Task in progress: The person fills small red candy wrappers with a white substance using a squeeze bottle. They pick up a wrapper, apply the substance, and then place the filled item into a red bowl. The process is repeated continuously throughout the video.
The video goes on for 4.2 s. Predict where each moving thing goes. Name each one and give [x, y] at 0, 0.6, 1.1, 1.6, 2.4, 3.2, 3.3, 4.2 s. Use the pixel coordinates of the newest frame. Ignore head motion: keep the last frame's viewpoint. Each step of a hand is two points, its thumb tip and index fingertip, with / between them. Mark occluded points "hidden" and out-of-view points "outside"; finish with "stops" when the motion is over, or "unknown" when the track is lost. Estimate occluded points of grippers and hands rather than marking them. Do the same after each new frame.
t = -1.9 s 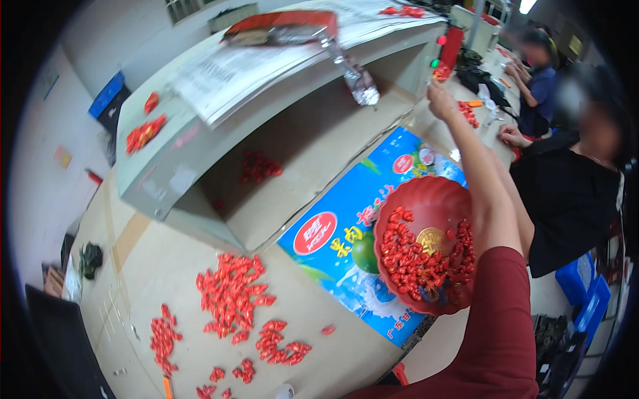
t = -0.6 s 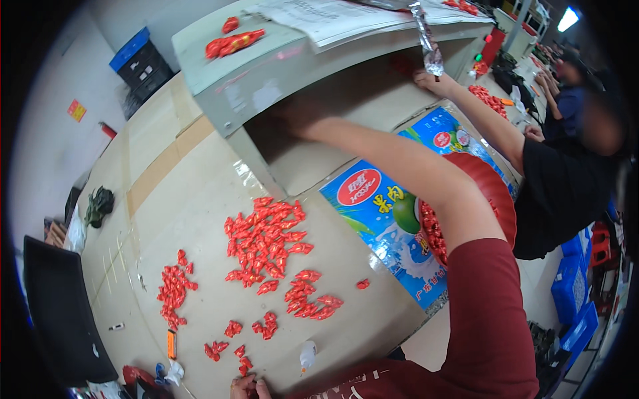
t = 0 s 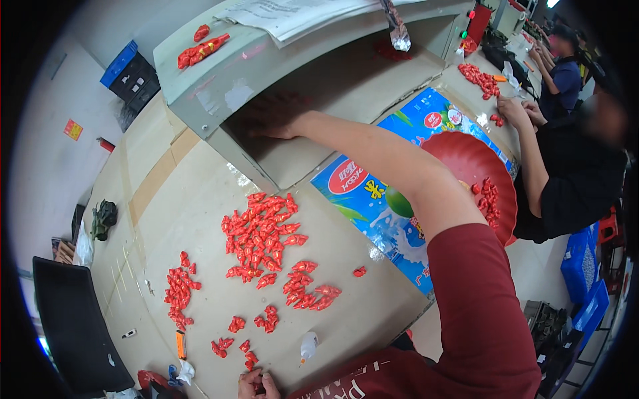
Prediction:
small round red plastic piece: [359, 271] [359, 271] [359, 271] [374, 270] [396, 328] hidden hidden hidden
left hand: [263, 373]/[256, 372] [263, 376]/[256, 374] [251, 370]/[251, 369] [246, 372]/[248, 373] [264, 374]/[262, 373] [257, 397]/[266, 389] outside/[247, 393] [290, 395]/[297, 384]
right hand: [251, 134]/[243, 116] [316, 90]/[317, 84] [372, 259]/[368, 250] [382, 269]/[384, 260] [398, 320]/[402, 308] [289, 390]/[273, 388] [290, 388]/[274, 388] outside/[312, 398]

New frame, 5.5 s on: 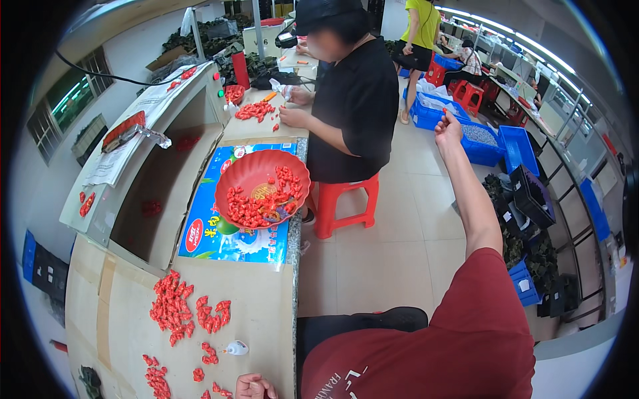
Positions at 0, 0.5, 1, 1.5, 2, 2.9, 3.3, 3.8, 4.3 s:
small white squeeze bottle: [237, 348] [237, 348] [237, 348] [237, 348] [237, 348] [237, 348] [236, 348] [232, 353] [240, 371]
small round red plastic piece: hidden [317, 192] [192, 313] outside outside stops
red plastic cone piece: hidden [256, 391] outside [273, 391] [272, 389] outside [242, 387] stops
left hand: [255, 382]/[256, 377] [258, 393]/[249, 385] outside [282, 389]/[271, 386] [280, 390]/[269, 387] outside/[231, 389] [234, 398]/[237, 384] [235, 394]/[242, 381] [235, 393]/[246, 381]
right hand: [446, 110]/[446, 113] [326, 187]/[326, 186] [198, 309]/[195, 306] outside outside [260, 327]/[235, 303] [250, 348]/[231, 331] [247, 346]/[228, 340] [258, 358]/[243, 360]

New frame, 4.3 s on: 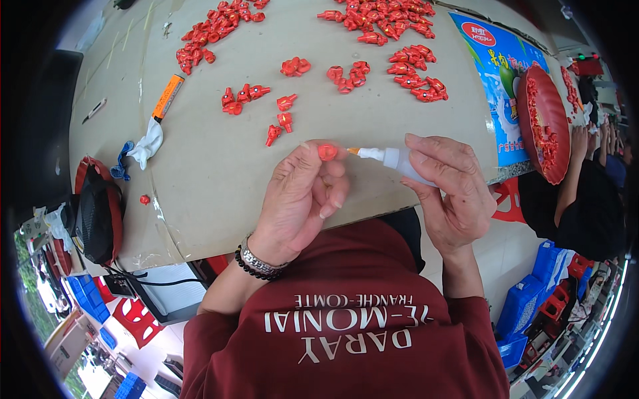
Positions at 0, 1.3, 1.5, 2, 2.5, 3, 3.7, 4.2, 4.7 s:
small white squeeze bottle: [401, 162] [393, 164] [398, 164] [398, 164] [399, 167] [395, 170] [474, 89] [376, 78] [380, 113]
red plastic cone piece: [327, 152] [333, 155] [335, 153] [337, 156] [332, 154] [328, 154] [321, 170] [318, 169] [314, 156]
left hand: [304, 141]/[337, 153] [310, 143]/[339, 159] [313, 145]/[340, 150] [320, 151]/[338, 146] [322, 155]/[327, 144] [323, 156]/[322, 142] [301, 166]/[323, 165] [299, 167]/[319, 166] [301, 159]/[315, 151]
right hand: [408, 173]/[418, 159] [403, 175]/[413, 160] [414, 176]/[421, 163] [407, 176]/[419, 161] [407, 178]/[422, 165] [406, 182]/[421, 168] [440, 85]/[448, 79] [373, 81]/[365, 72] [385, 115]/[379, 102]

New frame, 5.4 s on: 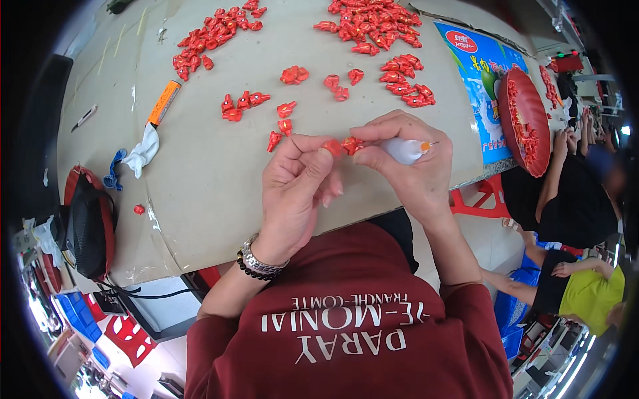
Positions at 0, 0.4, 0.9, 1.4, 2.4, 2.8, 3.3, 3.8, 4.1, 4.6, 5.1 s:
small white squeeze bottle: [405, 151] [397, 158] [369, 179] [375, 182] [414, 149] [409, 152] [388, 142] [389, 133] [391, 132] [389, 133] [407, 147]
small round red plastic piece: [139, 209] [139, 209] [139, 209] [139, 209] [139, 209] [161, 199] [212, 179] [542, 213] [552, 211] [566, 188] hidden
red plastic cone piece: [332, 149] [334, 154] [321, 166] [322, 166] [355, 147] [359, 148] [337, 141] [333, 133] [337, 131] [333, 132] [346, 139]
small red plastic joint piece: [352, 146] [346, 155] [336, 169] [336, 167] [369, 144] [371, 145] [347, 137] [344, 129] [348, 127] [344, 129] [360, 138]
left hand: [322, 149]/[332, 145] [328, 158]/[331, 154] [319, 165]/[317, 167] [315, 168]/[314, 169] [360, 159]/[348, 133] [163, 210]/[146, 209] [210, 192]/[207, 177] [536, 201]/[532, 209] [549, 203]/[543, 201] [563, 192]/[550, 188] [430, 215]/[424, 195]
right hand: [359, 154]/[360, 135] [349, 166]/[352, 144] [337, 179]/[342, 167] [336, 176]/[341, 168] [371, 150]/[373, 141] [375, 151]/[379, 139] [352, 144]/[352, 135] [353, 130]/[350, 126] [355, 129]/[354, 124] [352, 133]/[354, 125] [360, 146]/[364, 132]

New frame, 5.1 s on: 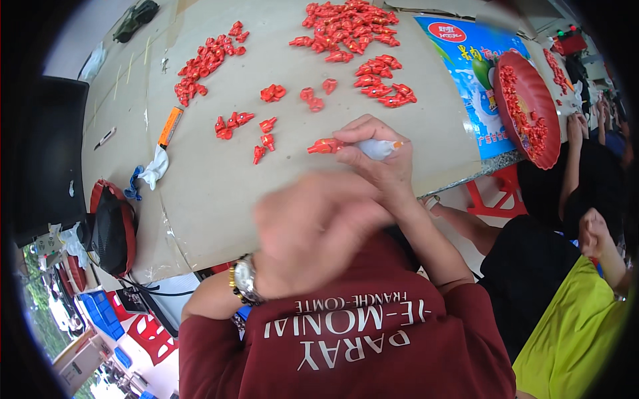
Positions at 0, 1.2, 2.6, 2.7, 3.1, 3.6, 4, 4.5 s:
small white squeeze bottle: [377, 149] [433, 139] [462, 56] [450, 48] [435, 45] [432, 51] stops
small red plastic joint piece: [333, 145] [349, 130] hidden hidden hidden hidden hidden hidden
small bunch of red plastic pieces: [270, 114] [270, 114] [317, 94] [320, 90] [289, 113] [273, 126] [273, 131] [257, 123]
left hand: [381, 214]/[371, 194] [342, 142]/[338, 120] [328, 115]/[333, 81] [325, 110]/[330, 84] [298, 119]/[296, 102] [290, 135]/[288, 115] [302, 143]/[290, 105] [263, 168]/[230, 120]
right hand: [333, 153]/[336, 139] [398, 128]/[401, 116] [437, 52]/[438, 51] [429, 48]/[431, 48] [409, 46]/[410, 39] [456, 63]/[471, 41] [386, 123]/[386, 92] [292, 142]/[277, 123]

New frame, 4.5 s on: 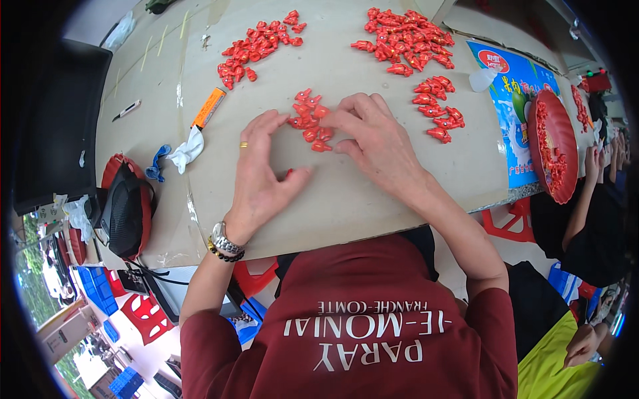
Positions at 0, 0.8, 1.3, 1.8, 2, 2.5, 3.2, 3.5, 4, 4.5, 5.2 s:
small bunch of red plastic pieces: [310, 121] [301, 70] [284, 75] stops
handful of red plastic pieces: hidden hidden hidden hidden hidden hidden [538, 120] [537, 113] [548, 127] [517, 34] [478, 8]
left hand: [310, 168]/[282, 113] [309, 86]/[314, 62] [296, 173]/[296, 135] [300, 200]/[300, 179] [300, 198]/[299, 177] [295, 196]/[292, 174] [293, 197]/[289, 177] [295, 199]/[296, 180] [293, 200]/[297, 183] stops
right hand: [343, 147]/[332, 125] [396, 150]/[394, 141] [558, 156]/[565, 147] [528, 120]/[531, 109] [528, 128]/[535, 117] [547, 177]/[550, 173] [527, 125]/[532, 116] [534, 117]/[538, 112] [551, 116]/[548, 119] [514, 21]/[513, 24] [485, 15]/[482, 4]

